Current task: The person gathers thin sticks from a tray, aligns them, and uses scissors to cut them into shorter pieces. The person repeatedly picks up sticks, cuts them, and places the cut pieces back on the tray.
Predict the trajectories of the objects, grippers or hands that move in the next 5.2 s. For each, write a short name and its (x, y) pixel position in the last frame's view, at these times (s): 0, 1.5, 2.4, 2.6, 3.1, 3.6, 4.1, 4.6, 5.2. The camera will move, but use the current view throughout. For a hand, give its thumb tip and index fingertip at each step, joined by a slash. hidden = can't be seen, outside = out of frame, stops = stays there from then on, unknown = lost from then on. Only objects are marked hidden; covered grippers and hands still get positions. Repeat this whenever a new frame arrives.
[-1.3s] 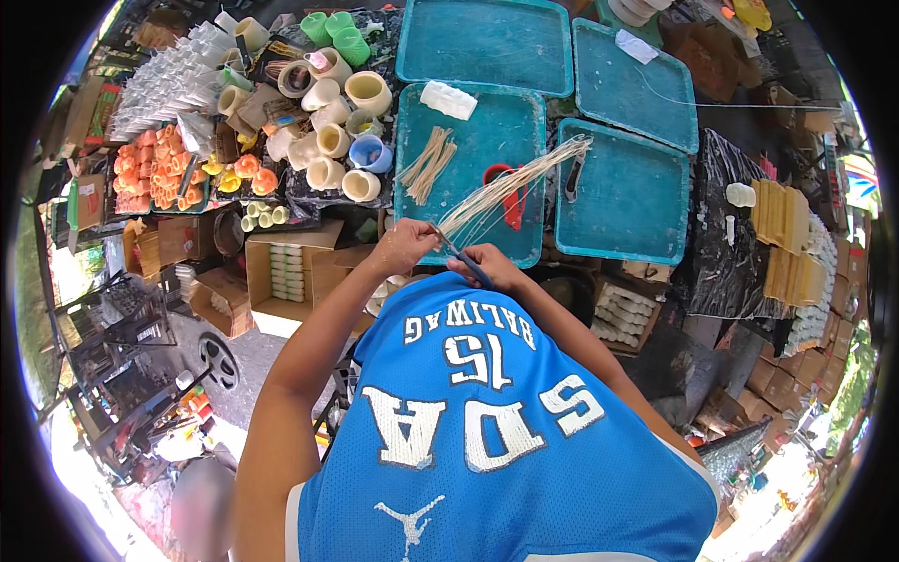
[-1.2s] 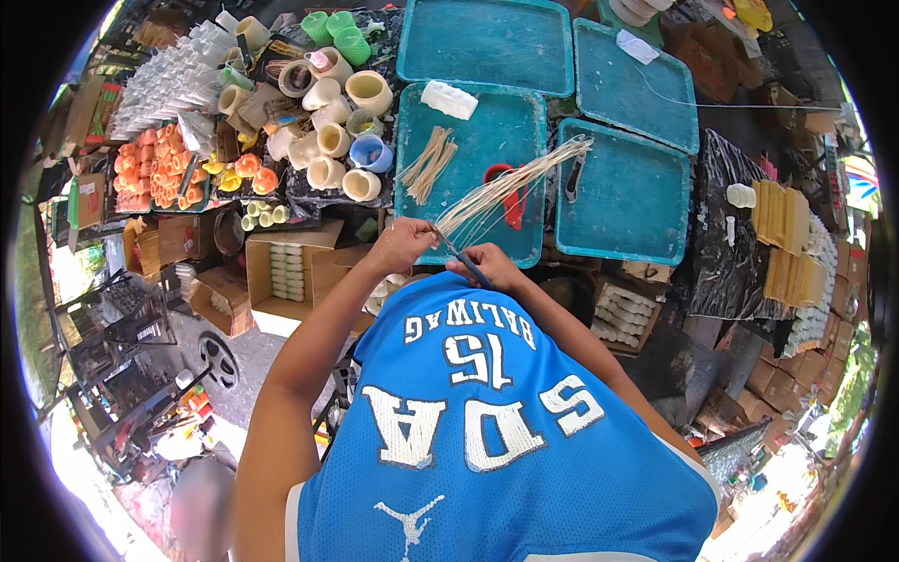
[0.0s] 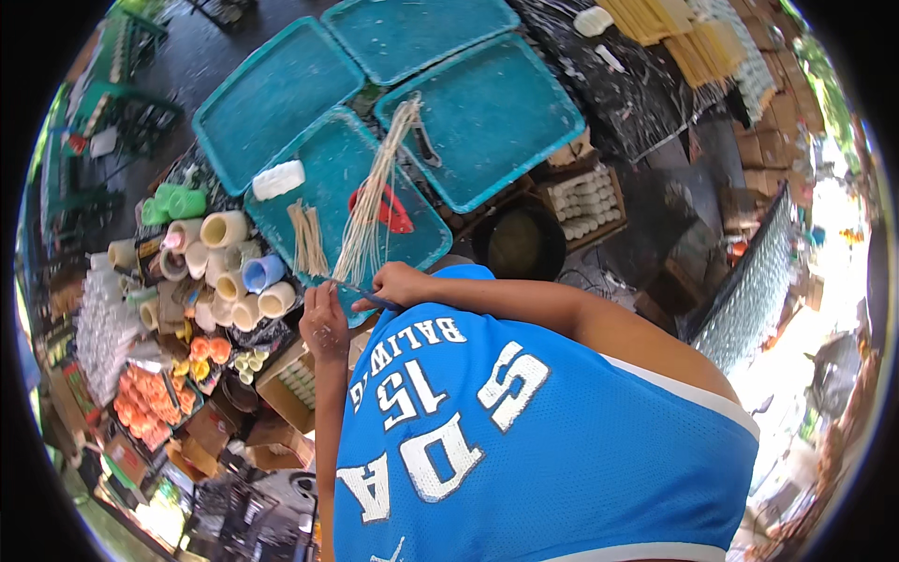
bundle of long thin sticks: (375, 191) (364, 196) stops
left hand: (331, 289)/(328, 284) (340, 275)/(349, 277) (339, 276)/(347, 277) (343, 279)/(351, 279) (344, 281)/(352, 283) (346, 272)/(351, 275) (347, 265)/(352, 265) (351, 266)/(354, 267) (344, 271)/(349, 274)
right hand: (356, 309)/(388, 303) (361, 300)/(391, 300) (369, 304)/(397, 299) (365, 302)/(394, 302) (365, 302)/(397, 299) (369, 294)/(399, 289) (372, 286)/(400, 283) (376, 287)/(405, 282) (370, 293)/(402, 286)

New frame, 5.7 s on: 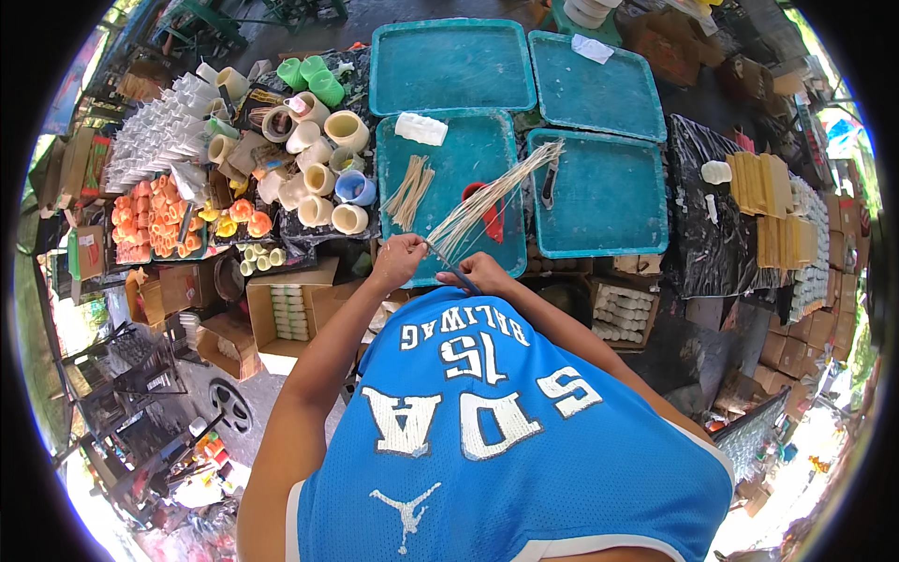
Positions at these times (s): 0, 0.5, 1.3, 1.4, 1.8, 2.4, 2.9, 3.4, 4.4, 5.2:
blue-handled scissors: (454, 270) (454, 267) (449, 265) (458, 258) (553, 227) (576, 198) stops
bundle of short thin sticks: (410, 192) (410, 192) (410, 192) (410, 192) (410, 192) (410, 192) (410, 192) (410, 192) (417, 178) (430, 184)
left hand: (425, 245)/(424, 251) (426, 244)/(426, 250) (433, 258)/(430, 262) (430, 255)/(427, 258) (397, 241)/(400, 246) (404, 203)/(408, 220) (418, 195)/(424, 211) (381, 198)/(394, 208) (416, 187)/(402, 181) (421, 198)/(418, 192)
right hand: (438, 277)/(466, 288) (438, 273)/(461, 288) (436, 271)/(456, 284) (443, 255)/(457, 270) (542, 219)/(543, 232) (565, 207)/(579, 213) (501, 200)/(512, 200) (417, 232)/(427, 239) (439, 253)/(444, 250) (472, 269)/(475, 267)

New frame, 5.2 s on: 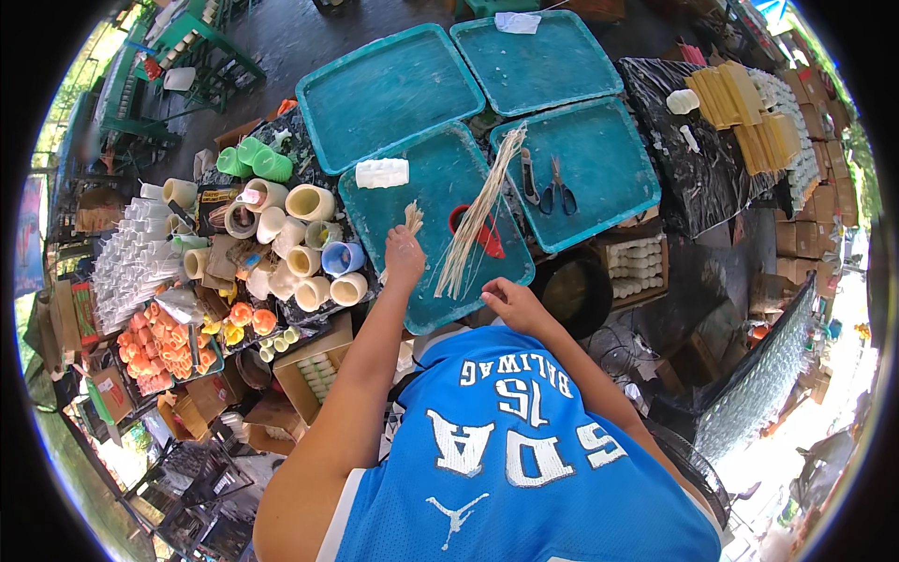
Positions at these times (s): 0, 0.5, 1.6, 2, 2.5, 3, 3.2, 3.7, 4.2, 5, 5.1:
bundle of short thin sticks: (412, 222) (405, 241) (448, 281) (435, 296) (411, 318) (265, 291) (264, 278) (305, 260) (319, 255) stops
left hand: (408, 237)/(403, 233) (389, 212)/(403, 238) (456, 279)/(454, 296) (453, 286)/(439, 285) (427, 302)/(422, 298) (269, 269)/(294, 287) (271, 253)/(293, 265) (311, 235)/(321, 241) (313, 237)/(310, 240) (319, 212)/(315, 210) (322, 214)/(317, 212)
right hand: (484, 296)/(487, 291) (466, 224)/(440, 235) (418, 199)/(438, 238) (395, 229)/(425, 262) (379, 284)/(396, 313) (471, 203)/(461, 222) (516, 213)/(506, 231) (524, 233)/(515, 246) stops

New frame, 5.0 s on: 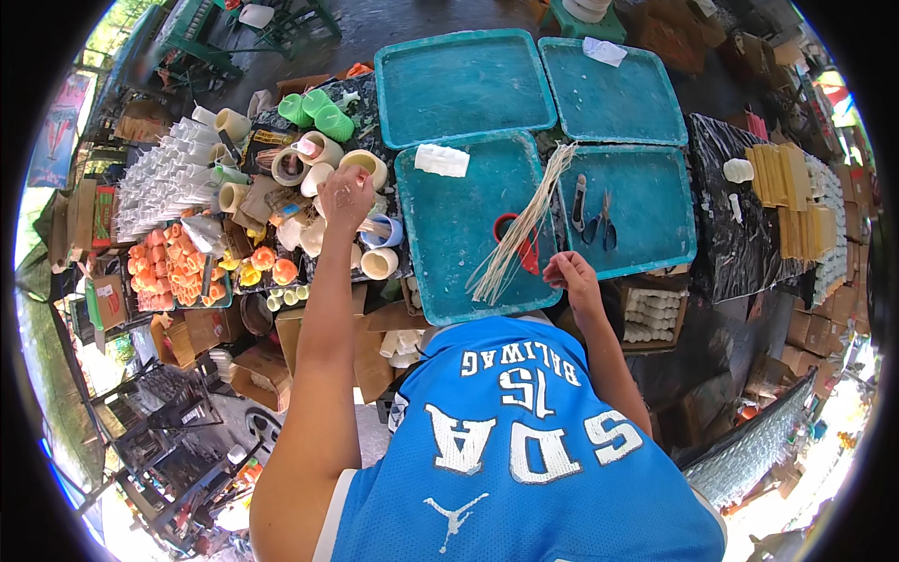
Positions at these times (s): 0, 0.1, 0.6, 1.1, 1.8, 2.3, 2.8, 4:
bundle of long thin sticks: (524, 223) (524, 223) (524, 223) (524, 223) (522, 210) (538, 221) (444, 194) (497, 257)
left hand: (370, 181)/(366, 179) (372, 184)/(367, 181) (333, 177)/(328, 178) (346, 226)/(338, 226) (522, 274)/(491, 251) (494, 257)/(476, 260) (448, 212)/(447, 198) (481, 282)/(483, 276)
right hand: (560, 255)/(551, 262) (560, 258)/(551, 265) (554, 253)/(546, 260) (546, 247)/(539, 255) (526, 216)/(510, 202) (543, 217)/(541, 214) (499, 241)/(497, 234) (481, 280)/(468, 236)

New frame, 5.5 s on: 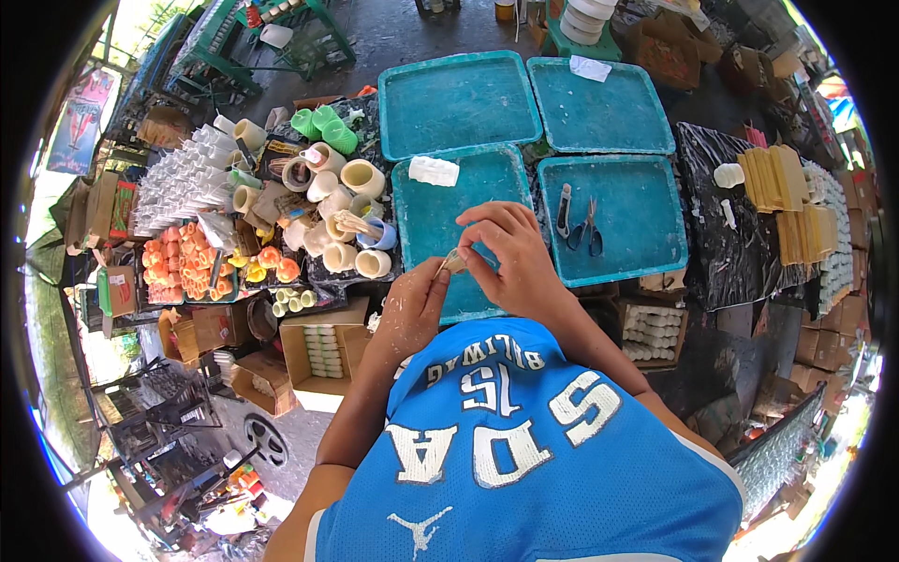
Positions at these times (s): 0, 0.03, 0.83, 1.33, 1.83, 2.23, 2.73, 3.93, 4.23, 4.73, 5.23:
left hand: (446, 273)/(448, 275) (446, 273)/(448, 276) (448, 267)/(453, 262) (438, 253)/(444, 260) (442, 255)/(448, 267) (439, 257)/(446, 271) (439, 258)/(445, 270) (445, 259)/(448, 269) (445, 260)/(447, 269) (444, 260)/(445, 270) (437, 255)/(440, 257)

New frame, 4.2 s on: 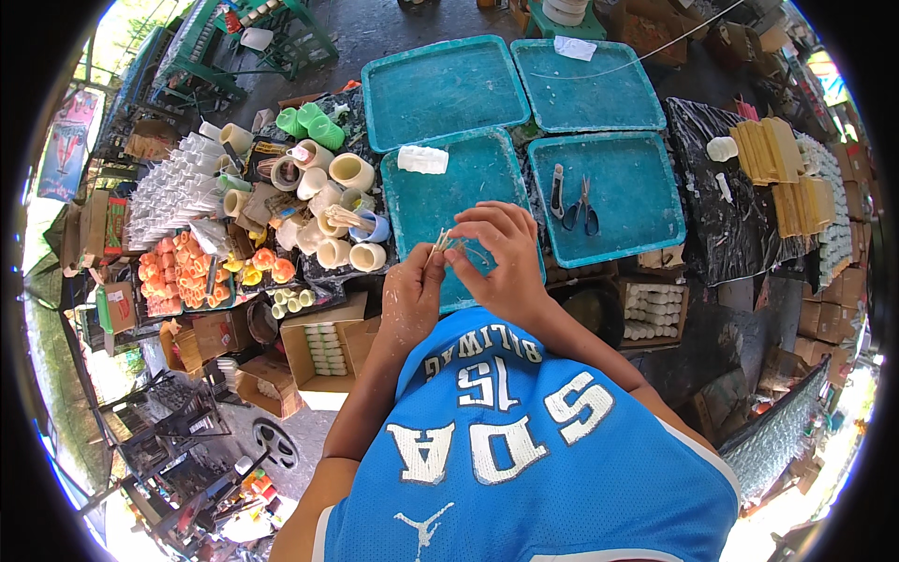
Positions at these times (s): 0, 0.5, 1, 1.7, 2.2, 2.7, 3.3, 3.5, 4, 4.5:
bundle of long thin sticks: (440, 246) (439, 245) (434, 243) (444, 256) (442, 238) (458, 214) (453, 215) (456, 214) (458, 216) (465, 224)
left hand: (440, 253)/(443, 262) (438, 252)/(440, 263) (431, 247)/(435, 249) (452, 268)/(443, 264) (448, 242)/(450, 252) (466, 220)/(474, 230) (457, 219)/(474, 220) (458, 218)/(475, 223) (461, 221)/(473, 230) (463, 235)/(474, 229)
right hand: (456, 254)/(458, 238) (451, 251)/(455, 239) (467, 247)/(472, 233) (466, 244)/(470, 240) (463, 234)/(473, 228) (478, 216)/(488, 213) (474, 225)/(484, 220) (477, 224)/(487, 217) (478, 229)/(490, 227) (477, 233)/(486, 226)

